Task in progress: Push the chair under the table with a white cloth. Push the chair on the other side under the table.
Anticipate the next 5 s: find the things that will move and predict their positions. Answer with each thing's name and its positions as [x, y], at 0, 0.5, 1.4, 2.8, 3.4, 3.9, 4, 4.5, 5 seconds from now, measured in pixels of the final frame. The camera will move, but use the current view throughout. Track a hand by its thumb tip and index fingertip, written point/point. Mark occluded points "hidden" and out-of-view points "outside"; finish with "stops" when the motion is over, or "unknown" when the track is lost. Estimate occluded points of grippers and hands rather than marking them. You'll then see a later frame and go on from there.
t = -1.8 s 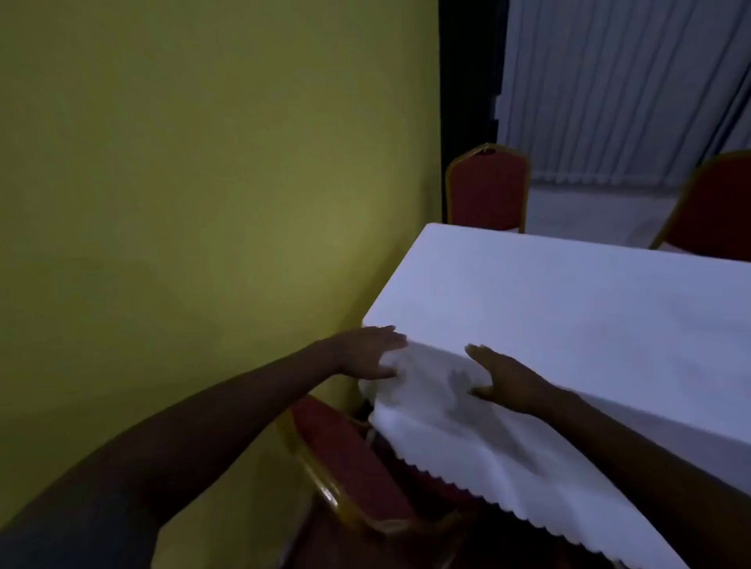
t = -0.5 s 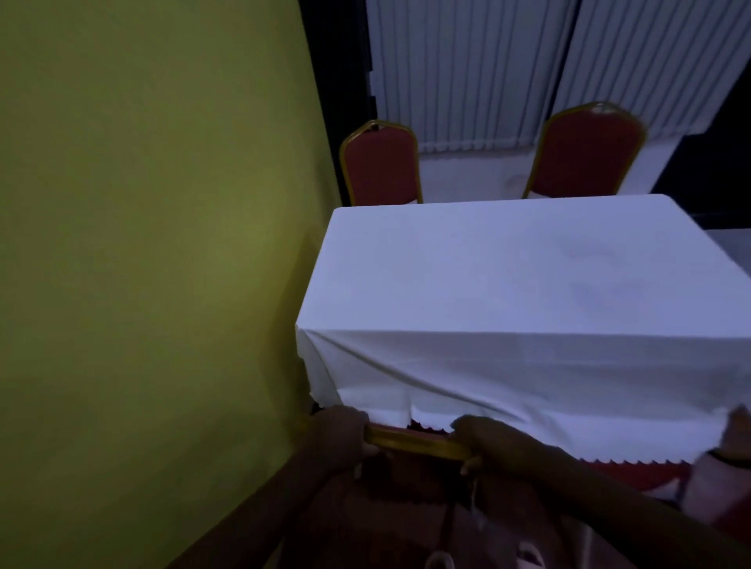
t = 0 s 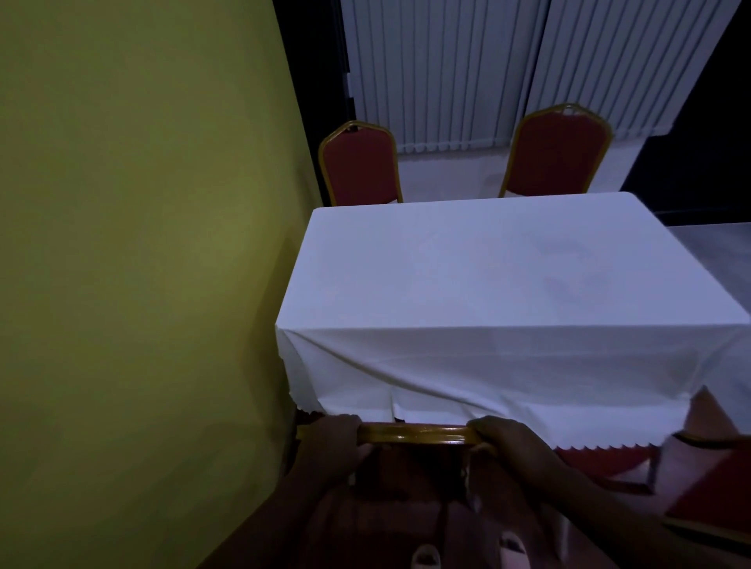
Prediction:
red chair with gold frame: [408, 438] [417, 433] outside stops
red chair with gold frame: [704, 493] [704, 493] outside [715, 437] [705, 443] [736, 426] stops
left hand: [377, 439]/[360, 436] [397, 442]/[378, 423] outside [672, 452]/[702, 422] [709, 461]/[706, 422] outside outside outside outside
right hand: [470, 446]/[471, 443] [470, 441]/[470, 432] outside outside outside outside outside outside outside

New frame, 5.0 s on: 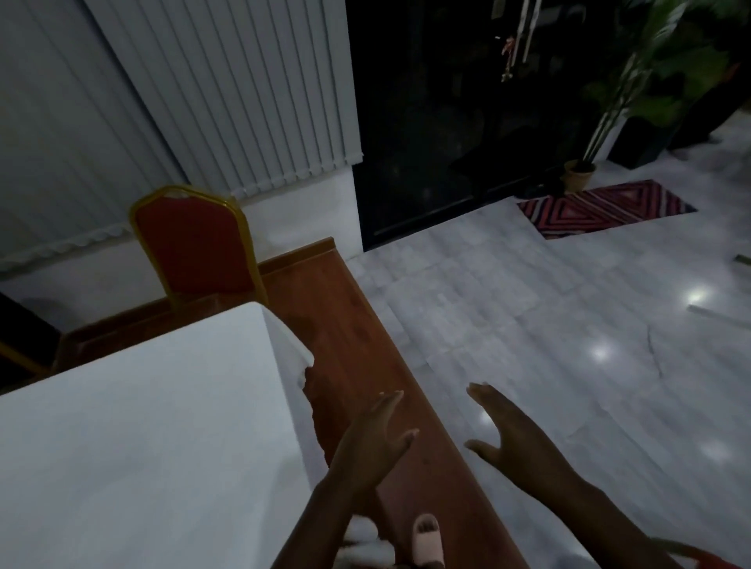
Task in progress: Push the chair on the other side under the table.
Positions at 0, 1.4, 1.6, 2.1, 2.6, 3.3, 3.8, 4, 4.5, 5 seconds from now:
red chair with gold frame: [16, 364] [16, 364] [16, 364] [16, 364] [16, 364] [16, 364] outside outside outside outside
left hand: [421, 426]/[403, 384] [260, 166]/[250, 158] [238, 152]/[226, 145] [174, 137]/[160, 137] [81, 150]/[61, 159] outside outside outside outside outside
right hand: [462, 442]/[471, 382] [277, 158]/[270, 138] [251, 148]/[243, 130] [189, 143]/[173, 134] [102, 168]/[72, 160] outside outside outside outside outside

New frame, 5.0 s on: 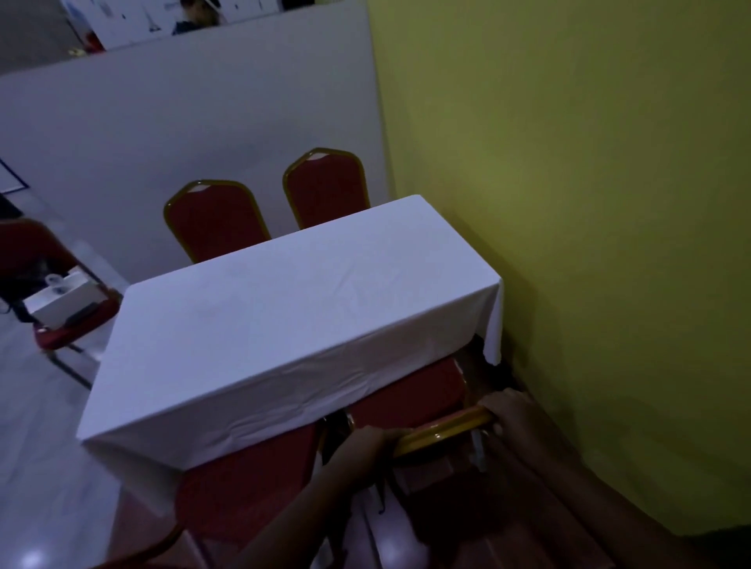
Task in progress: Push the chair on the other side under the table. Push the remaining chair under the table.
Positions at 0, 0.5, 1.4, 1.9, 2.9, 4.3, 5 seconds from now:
red chair with gold frame: [441, 429] [443, 418] [441, 416] [441, 416] [441, 416] [453, 413] [451, 407]
red chair with gold frame: [205, 522] [205, 522] [205, 522] outside [222, 513] [209, 514] [209, 514]
left hand: [394, 453]/[416, 424] [408, 442]/[422, 413] [247, 519]/[245, 463] outside outside [300, 496]/[298, 460] [409, 436]/[406, 430]
right hand: [493, 423]/[482, 414] [500, 414]/[484, 399] [325, 495]/[317, 436] outside [200, 559]/[175, 539] [413, 466]/[404, 421] [504, 401]/[500, 394]

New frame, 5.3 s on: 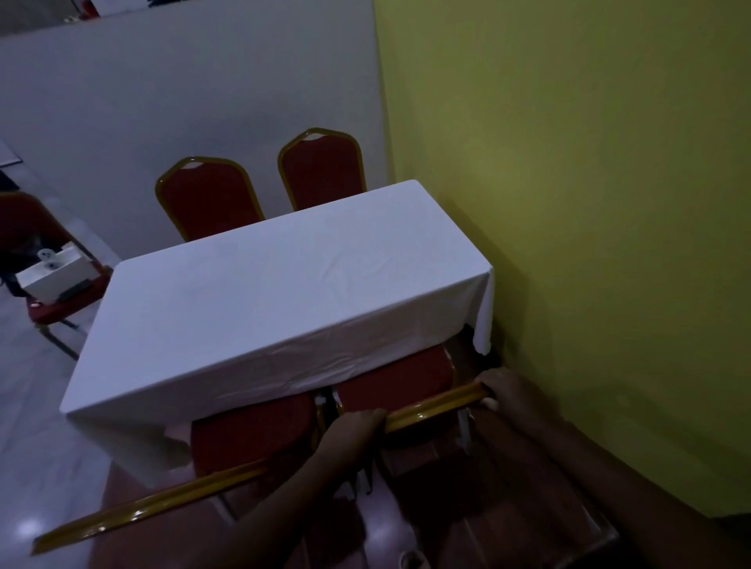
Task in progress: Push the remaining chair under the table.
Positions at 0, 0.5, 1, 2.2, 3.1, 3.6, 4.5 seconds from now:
red chair with gold frame: [432, 406] [422, 410] [395, 381] stops
left hand: [379, 428]/[380, 424] [379, 436]/[381, 419] [211, 486]/[203, 452] outside outside outside [28, 192]/[33, 179]
right hand: [484, 401]/[479, 390] [454, 415]/[457, 388] [288, 452]/[281, 425] outside/[8, 509] outside outside [44, 202]/[54, 183]

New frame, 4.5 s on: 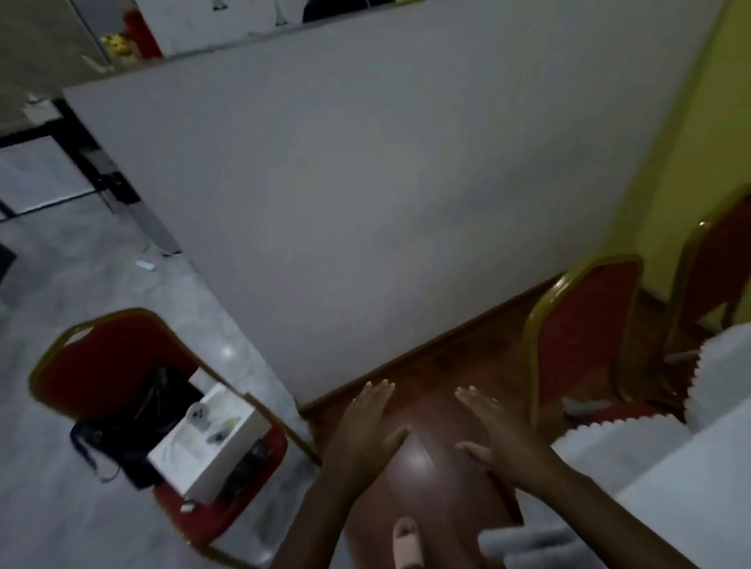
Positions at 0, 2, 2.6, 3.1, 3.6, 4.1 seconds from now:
red chair with gold frame: [583, 334] [583, 333] [589, 327] [605, 308] [588, 320] [588, 320]
left hand: [411, 424]/[391, 379] [608, 261]/[609, 263] [609, 265]/[611, 268] [621, 253]/[648, 262] [723, 191]/[740, 200] [724, 189]/[730, 199]
right hand: [456, 445]/[458, 388] [541, 320]/[552, 318] [546, 304]/[559, 301] [593, 241]/[619, 268] [694, 219]/[704, 226] [696, 220]/[702, 223]

